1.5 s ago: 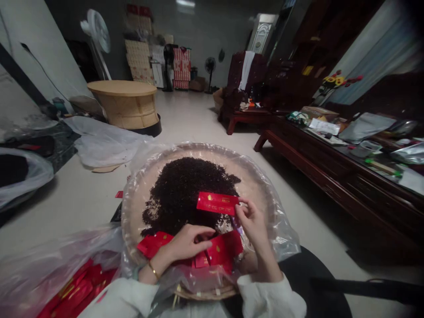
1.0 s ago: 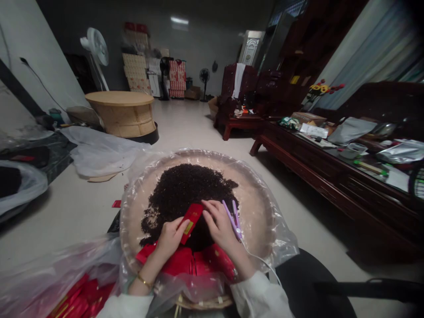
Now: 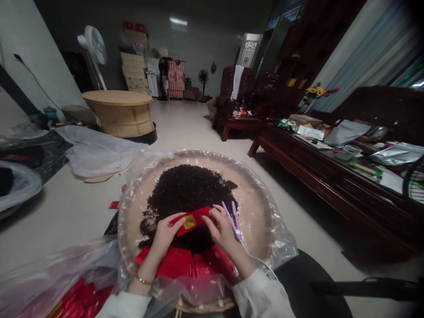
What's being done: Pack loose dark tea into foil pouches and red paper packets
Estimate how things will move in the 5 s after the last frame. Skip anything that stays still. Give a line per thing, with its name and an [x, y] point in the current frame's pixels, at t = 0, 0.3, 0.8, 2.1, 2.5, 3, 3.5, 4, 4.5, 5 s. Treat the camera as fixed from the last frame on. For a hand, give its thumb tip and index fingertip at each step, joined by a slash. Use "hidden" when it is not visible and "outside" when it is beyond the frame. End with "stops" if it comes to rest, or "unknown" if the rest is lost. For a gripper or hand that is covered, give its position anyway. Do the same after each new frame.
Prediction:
red foil tea pouch: [192, 221] [190, 222] [188, 221] [163, 209] [161, 209] [164, 210] stops
left hand: [186, 219]/[187, 215] [184, 217]/[185, 213] [179, 213]/[185, 213] [168, 209]/[160, 200] [166, 208]/[157, 202] [169, 210]/[161, 203] stops
right hand: [203, 217]/[200, 221] [190, 226]/[185, 227] [196, 219]/[185, 220] [188, 236]/[179, 223] [173, 247]/[167, 239] [176, 222]/[175, 215] [181, 214]/[181, 212] [186, 209]/[184, 196] [191, 210]/[188, 200] [190, 212]/[187, 198]

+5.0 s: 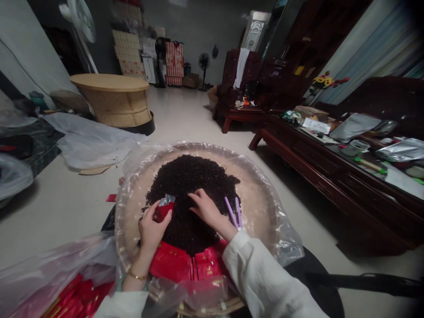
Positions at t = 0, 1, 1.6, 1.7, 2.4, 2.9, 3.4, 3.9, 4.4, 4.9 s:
right hand: [191, 209]/[188, 194] [169, 221]/[172, 218] [174, 219]/[179, 214] [175, 214]/[177, 207] [217, 161]/[217, 158] [210, 166]/[210, 166] [199, 187]/[195, 182] [179, 228]/[176, 204] [176, 219]/[179, 216] [174, 217]/[181, 215]

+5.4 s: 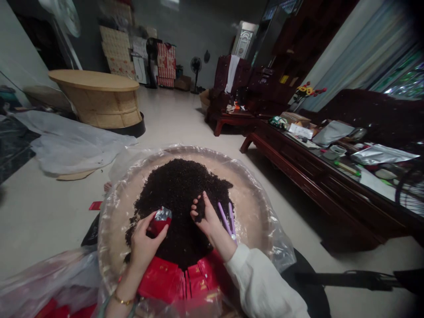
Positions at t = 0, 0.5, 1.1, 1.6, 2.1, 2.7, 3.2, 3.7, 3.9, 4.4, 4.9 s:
red foil tea pouch: [160, 222] [166, 225] [167, 226] [164, 226] [147, 223] [145, 224] [146, 224] [147, 224] [148, 223] [152, 224] [156, 224]
left hand: [164, 224]/[156, 213] [169, 226]/[165, 213] [169, 229]/[168, 215] [168, 227]/[164, 212] [152, 218]/[146, 209] [150, 218]/[143, 209] [151, 218]/[144, 208] [152, 218]/[145, 209] [152, 218]/[146, 209] [157, 221]/[151, 209] [160, 222]/[155, 209]
right hand: [202, 190]/[198, 199] [208, 195]/[195, 191] [198, 189]/[177, 192] [201, 186]/[183, 187] [178, 237]/[175, 211] [160, 219]/[161, 197] [167, 221]/[166, 224] [189, 211]/[193, 191] [175, 227]/[178, 201] [186, 232]/[186, 204] [193, 225]/[186, 206]

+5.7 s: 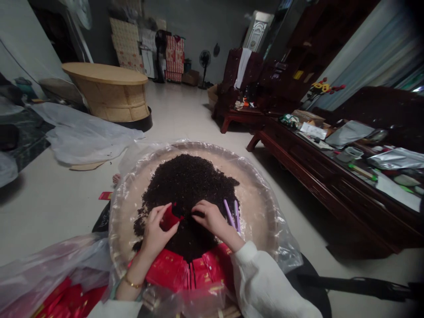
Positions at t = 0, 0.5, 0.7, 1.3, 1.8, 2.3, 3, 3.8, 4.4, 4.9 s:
red foil tea pouch: [170, 219] [170, 219] [171, 218] [180, 226] [182, 227] [179, 231] [181, 232] [179, 237] stops
left hand: [175, 220]/[171, 203] [176, 221]/[172, 205] [176, 221]/[171, 204] [185, 235]/[185, 220] [185, 240]/[186, 224] [185, 235]/[185, 224] [188, 240]/[186, 232] [185, 238]/[182, 230] [184, 223]/[186, 229] [189, 233]/[188, 225]
right hand: [193, 217]/[190, 214] [177, 214]/[172, 204] [176, 216]/[175, 206] [186, 212]/[185, 216] [183, 228]/[186, 230] [185, 230]/[181, 223] [184, 244]/[188, 238] [170, 220]/[178, 221] [179, 207]/[189, 219] [179, 203]/[186, 214]

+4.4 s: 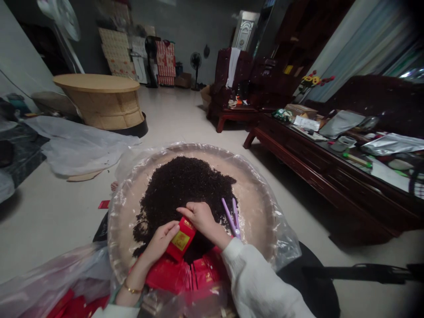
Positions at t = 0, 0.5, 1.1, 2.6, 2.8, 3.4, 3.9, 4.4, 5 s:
red foil tea pouch: [180, 239] [178, 239] [176, 231] [176, 239] [176, 239] [176, 238] [177, 239] [176, 243] [172, 249]
purple handheld heat sealer: [232, 218] [232, 218] [229, 210] [187, 218] [187, 218] [188, 216] [188, 216] [188, 218] [184, 223]
left hand: [182, 225]/[185, 231] [187, 235]/[187, 226] [182, 229]/[182, 225] [185, 235]/[184, 229] [185, 235]/[184, 229] [185, 236]/[185, 229] [185, 235]/[185, 230] [184, 230]/[186, 227] [183, 230]/[181, 223]
right hand: [176, 210]/[188, 221] [176, 206]/[184, 216] [229, 214]/[230, 202] [185, 224]/[181, 215] [186, 223]/[182, 215] [187, 222]/[185, 215] [186, 222]/[185, 215] [186, 223]/[184, 217] [182, 229]/[181, 223]

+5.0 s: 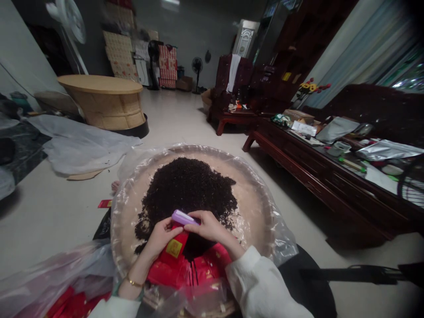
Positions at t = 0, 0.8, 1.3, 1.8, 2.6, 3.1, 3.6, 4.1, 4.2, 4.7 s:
purple handheld heat sealer: [187, 220] [219, 221] [238, 222] stops
red foil tea pouch: hidden hidden hidden hidden [223, 261] [196, 247] [194, 255] [190, 261] [190, 261] [188, 222]
red foil tea pouch: hidden hidden hidden hidden hidden [200, 254] [196, 260] [193, 265] [194, 266] [196, 261]
left hand: [185, 228]/[183, 221] [179, 220]/[179, 227] [178, 218]/[180, 228] [167, 212]/[172, 212] [178, 220]/[180, 217] [188, 237]/[189, 223] [187, 236]/[189, 231] [191, 246]/[191, 233] [190, 245]/[190, 236] [173, 218]/[171, 211]
right hand: [184, 227]/[183, 221] [216, 206]/[218, 203] [186, 219]/[187, 226] [173, 215]/[164, 215] [218, 255]/[214, 255] [197, 237]/[194, 223] [194, 241]/[193, 226] [190, 240]/[190, 233] [192, 241]/[190, 234] [200, 233]/[197, 231]

